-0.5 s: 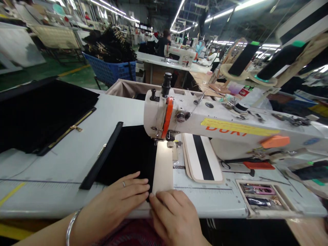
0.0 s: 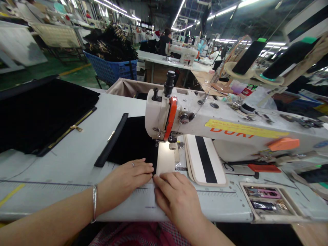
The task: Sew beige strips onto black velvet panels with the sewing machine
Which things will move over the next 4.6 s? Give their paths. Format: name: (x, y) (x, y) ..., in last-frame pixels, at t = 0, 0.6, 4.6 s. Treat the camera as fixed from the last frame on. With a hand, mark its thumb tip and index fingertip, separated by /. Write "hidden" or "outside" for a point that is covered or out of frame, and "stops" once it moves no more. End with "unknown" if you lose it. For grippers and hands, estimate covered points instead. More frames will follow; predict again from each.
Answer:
black velvet panel with zipper: (131, 140) (134, 126) hidden
beige strip: (166, 157) (163, 147) hidden
beige strip with black stripe: (205, 160) (205, 160) (152, 197)
left hand: (142, 178)/(154, 179) (148, 153)/(155, 155) (151, 165)/(159, 157)
right hand: (158, 189)/(153, 179) (159, 167)/(157, 156) unknown

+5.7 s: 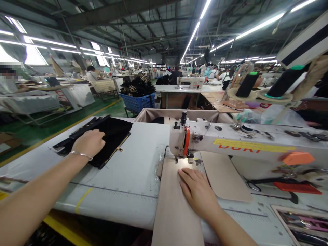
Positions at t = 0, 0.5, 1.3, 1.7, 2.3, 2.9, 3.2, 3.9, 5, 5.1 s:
black velvet panel with zipper: hidden (141, 197) (158, 202) (159, 200) (160, 199) (158, 194) (158, 199) (159, 190) (160, 161) (160, 161)
beige strip with black stripe: (177, 204) (182, 209) (191, 217) (191, 216) (191, 215) (189, 203) (190, 210) (190, 205) (186, 173) (186, 173)
right hand: (184, 182)/(178, 171) (180, 178)/(176, 167) (180, 176)/(178, 164) (178, 177)/(177, 164) (179, 177)/(178, 166) (182, 243)/(181, 218) outside outside/(179, 242) (183, 202)/(177, 193) (184, 201)/(178, 194)

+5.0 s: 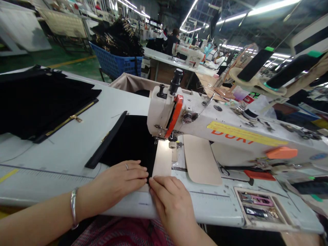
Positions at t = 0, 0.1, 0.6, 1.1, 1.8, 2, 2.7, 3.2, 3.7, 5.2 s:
black velvet panel with zipper: (128, 143) (128, 143) (132, 132) (134, 121) (135, 114) (135, 115) (133, 116) hidden hidden hidden
beige strip with black stripe: (163, 159) (163, 158) (163, 152) (163, 146) (163, 143) (163, 143) (162, 143) hidden hidden hidden
beige strip: (201, 161) (201, 161) (201, 161) (201, 161) (201, 161) (201, 161) (201, 161) (201, 161) (199, 160) (144, 204)
left hand: (137, 184)/(149, 186) (138, 183)/(149, 185) (140, 168)/(149, 170) (146, 153)/(152, 154) (148, 143)/(154, 145) stops
right hand: (154, 190)/(148, 181) (154, 189)/(149, 182) (157, 177)/(151, 168) (157, 164)/(154, 154) (157, 157)/(156, 146) (157, 157)/(156, 147) (157, 158)/(155, 149) (162, 156)/(156, 151) (194, 178)/(201, 158) outside/(158, 209)

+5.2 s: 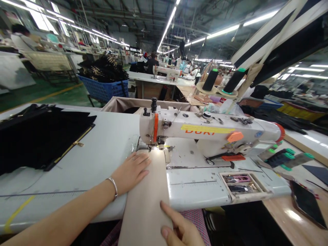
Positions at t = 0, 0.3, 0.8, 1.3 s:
beige strip: (147, 198) (147, 195) (147, 193) (149, 190)
left hand: (147, 171)/(152, 161) (148, 167)/(153, 158) (147, 165)/(153, 157) (60, 142)/(63, 141)
right hand: (161, 226)/(160, 203) (164, 219)/(160, 200) (161, 218)/(161, 198) (154, 170)/(151, 160)

